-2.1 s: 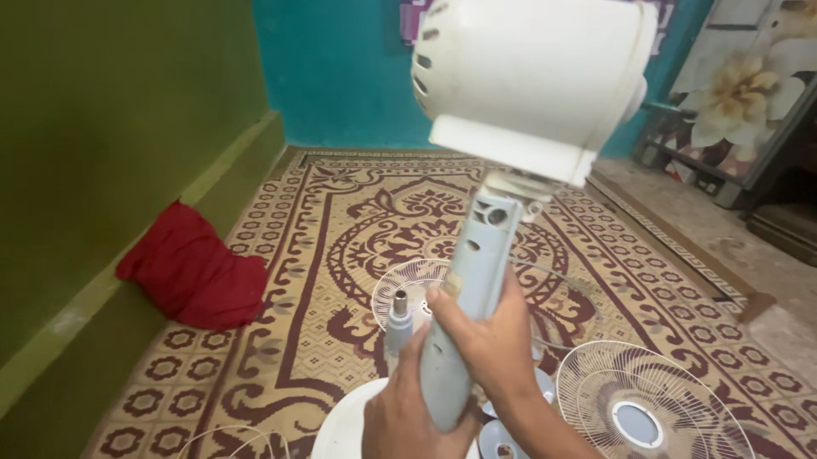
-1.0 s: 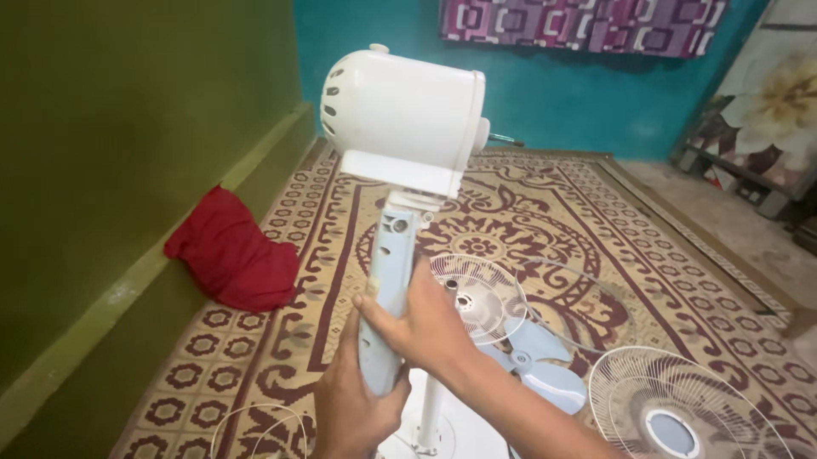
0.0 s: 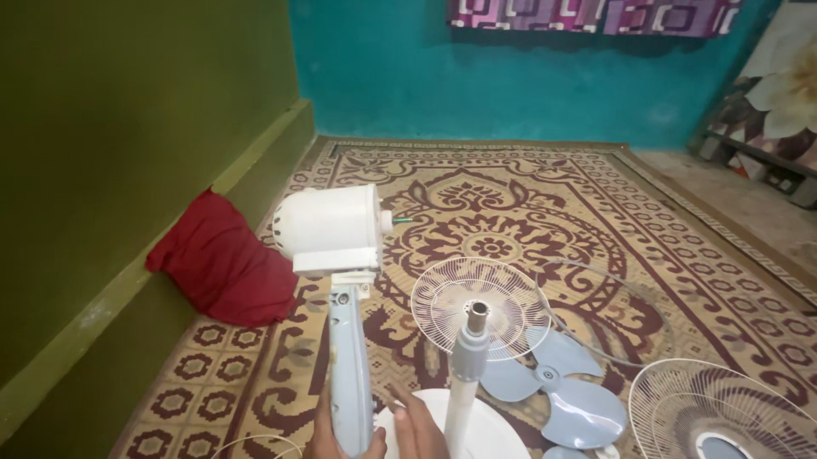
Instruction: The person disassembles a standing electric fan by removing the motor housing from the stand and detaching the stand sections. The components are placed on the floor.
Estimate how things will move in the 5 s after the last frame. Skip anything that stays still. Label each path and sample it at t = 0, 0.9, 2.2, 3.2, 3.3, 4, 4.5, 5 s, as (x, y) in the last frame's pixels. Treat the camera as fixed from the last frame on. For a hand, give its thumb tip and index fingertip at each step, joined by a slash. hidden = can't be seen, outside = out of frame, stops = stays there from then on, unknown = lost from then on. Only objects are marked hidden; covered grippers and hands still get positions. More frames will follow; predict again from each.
white fan motor housing with grey neck: (342, 265) (310, 285) (329, 299) (329, 314) (328, 315) (370, 343) stops
left hand: (377, 425)/(335, 364) (348, 423)/(306, 389) (365, 408)/(333, 385) outside/(357, 415) outside/(358, 419) outside/(347, 435) (354, 447)/(335, 401) (380, 409)/(358, 358)
right hand: (402, 410)/(396, 384) (388, 429)/(398, 417) (397, 424)/(415, 401) (361, 442)/(349, 404) (359, 444)/(348, 410) (376, 454)/(355, 409) (369, 405)/(356, 358) (409, 406)/(391, 355)

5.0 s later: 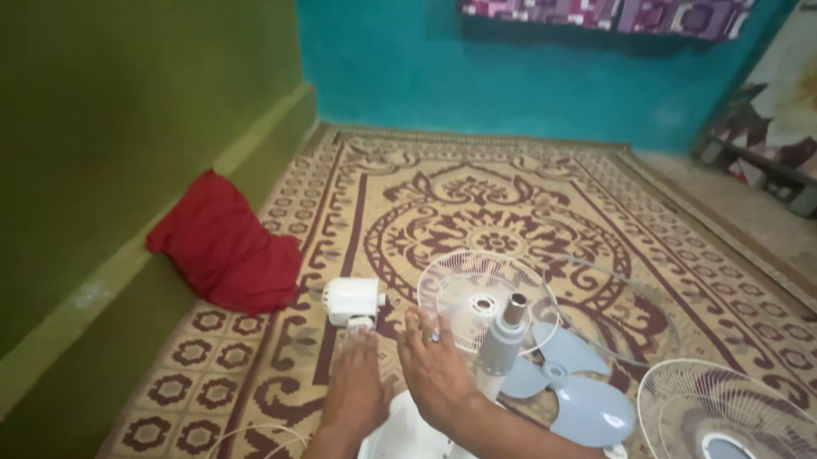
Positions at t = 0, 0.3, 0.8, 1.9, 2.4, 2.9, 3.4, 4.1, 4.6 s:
grey plastic pole locking collar: (500, 346) (500, 346) hidden hidden hidden (481, 311) (477, 315) (470, 318) (482, 336)
left hand: (392, 380)/(370, 331) (460, 421)/(446, 368) (542, 457)/(528, 378) (497, 318)/(479, 279) (475, 307)/(467, 293) (487, 328)/(475, 305) (472, 353)/(460, 328) (472, 356)/(455, 322) (481, 360)/(462, 333)
right hand: (423, 376)/(406, 328) (447, 423)/(434, 372) (485, 433)/(474, 369) (474, 336)/(476, 292) (481, 305)/(481, 268) (468, 299)/(474, 298) (458, 312)/(466, 301) (445, 326)/(456, 315) (465, 278)/(469, 284)

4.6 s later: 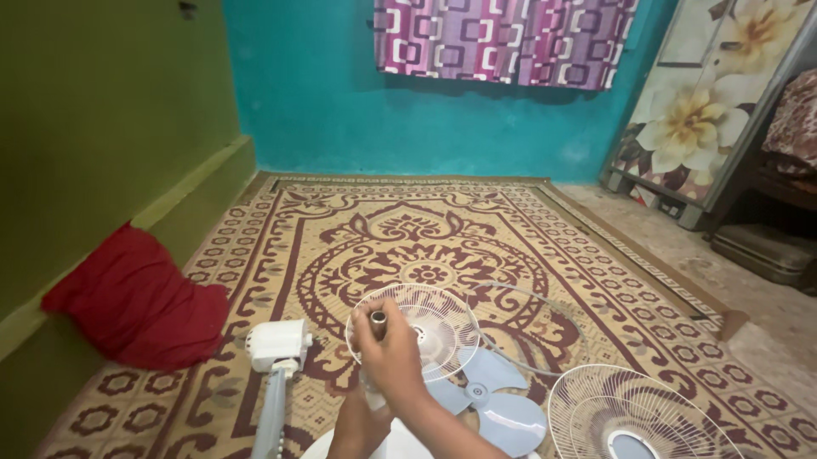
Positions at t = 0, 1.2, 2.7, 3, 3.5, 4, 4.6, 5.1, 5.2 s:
left hand: (398, 401)/(381, 376) (405, 313)/(402, 340) (404, 371)/(382, 359) (400, 384)/(351, 330) (413, 375)/(395, 317) (409, 384)/(394, 322) (392, 384)/(374, 320) (395, 390)/(375, 324) (397, 389)/(376, 324)
right hand: (355, 319)/(361, 324) (354, 394)/(358, 388) (358, 422)/(370, 384) (374, 428)/(399, 374) (365, 427)/(377, 361) (376, 433)/(377, 363) (378, 425)/(390, 360) (382, 429)/(393, 365) (382, 430)/(393, 367)

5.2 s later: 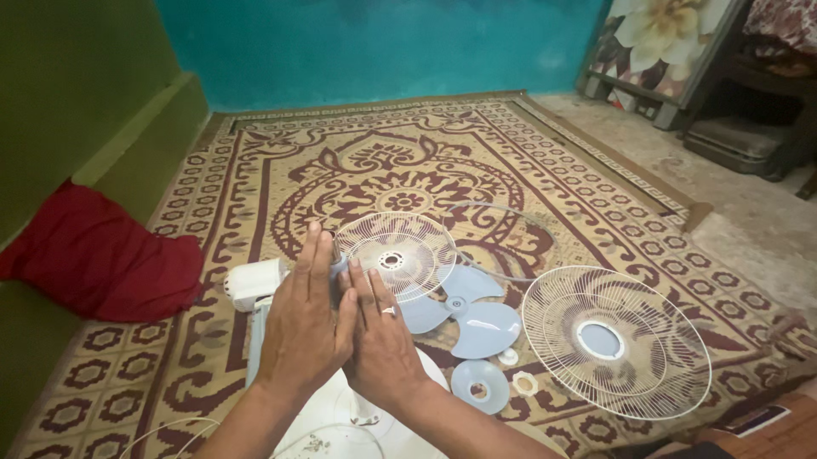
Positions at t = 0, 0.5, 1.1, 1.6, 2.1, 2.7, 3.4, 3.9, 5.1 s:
left hand: (350, 295)/(320, 235) (352, 301)/(322, 244) (331, 325)/(309, 266) (337, 335)/(309, 271) (343, 308)/(309, 282) (350, 289)/(331, 262) (363, 269)/(358, 274) (361, 253)/(356, 261) (365, 256)/(360, 272)
right hand: (345, 335)/(347, 277) (349, 340)/(349, 279) (354, 346)/(349, 284) (359, 337)/(358, 274) (355, 346)/(356, 282) (343, 331)/(354, 296) (328, 322)/(349, 274) (341, 321)/(352, 270) (340, 326)/(357, 276)

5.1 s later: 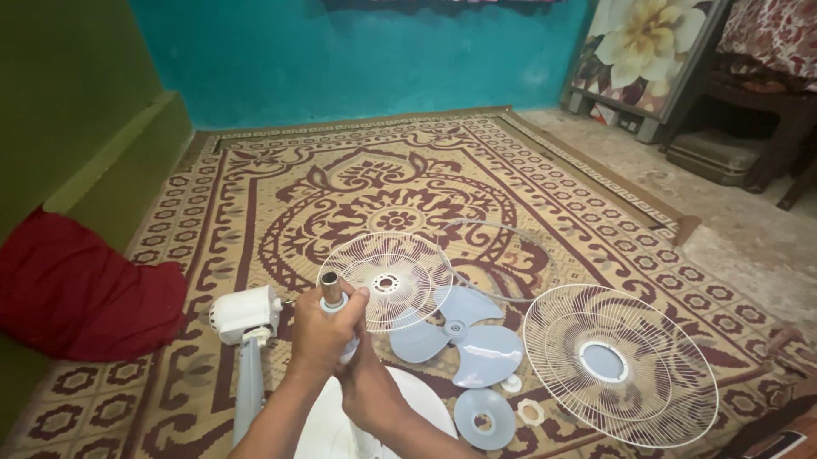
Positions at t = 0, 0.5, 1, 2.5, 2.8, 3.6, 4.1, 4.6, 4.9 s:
grey plastic pole locking collar: (337, 316) (336, 318) (336, 313) (338, 333) (327, 315) (325, 335) (329, 329) (317, 313) (316, 318)
left hand: (365, 294)/(359, 311) (362, 291)/(362, 310) (354, 286)/(351, 297) (365, 309)/(356, 320) (356, 294)/(348, 299) (356, 306)/(359, 284) (357, 301)/(339, 291) (348, 295)/(348, 287) (357, 298)/(344, 287)
right hand: (335, 369)/(354, 312) (340, 371)/(356, 317) (338, 370)/(343, 323) (362, 377)/(361, 317) (361, 336)/(326, 278) (364, 342)/(304, 280) (378, 336)/(312, 288) (325, 357)/(311, 276) (292, 371)/(312, 281)

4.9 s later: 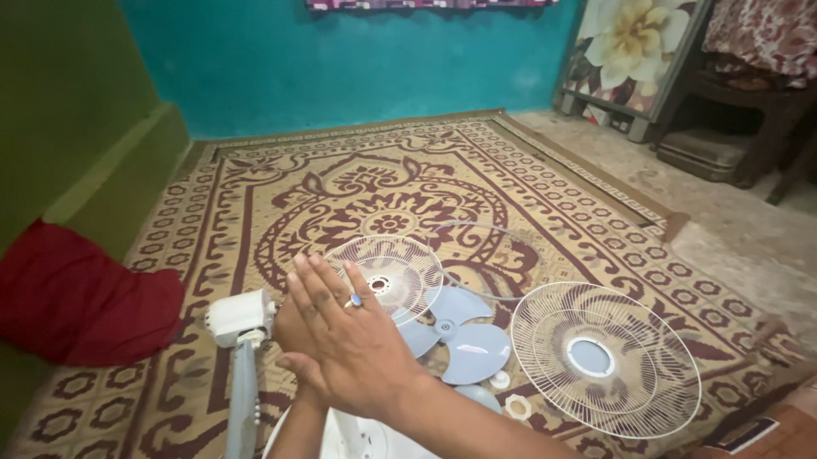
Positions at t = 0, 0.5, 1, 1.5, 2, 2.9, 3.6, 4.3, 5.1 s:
grey plastic pole locking collar: (307, 312) (306, 320) (303, 321) hidden hidden hidden hidden (321, 331) (318, 334)
left hand: (346, 293)/(334, 283) (342, 304)/(340, 296) (340, 308)/(347, 299) (332, 299)/(316, 284) (329, 295)/(335, 289) (330, 286)/(321, 286) (334, 281)/(322, 282) (351, 258)/(336, 250) (373, 257)/(356, 275)
right hand: (280, 358)/(298, 275) (293, 362)/(300, 280) (288, 361)/(294, 279) (287, 360)/(294, 278) (296, 357)/(293, 277) (299, 349)/(296, 277) (299, 347)/(295, 276) (310, 334)/(339, 293) (309, 345)/(323, 279)

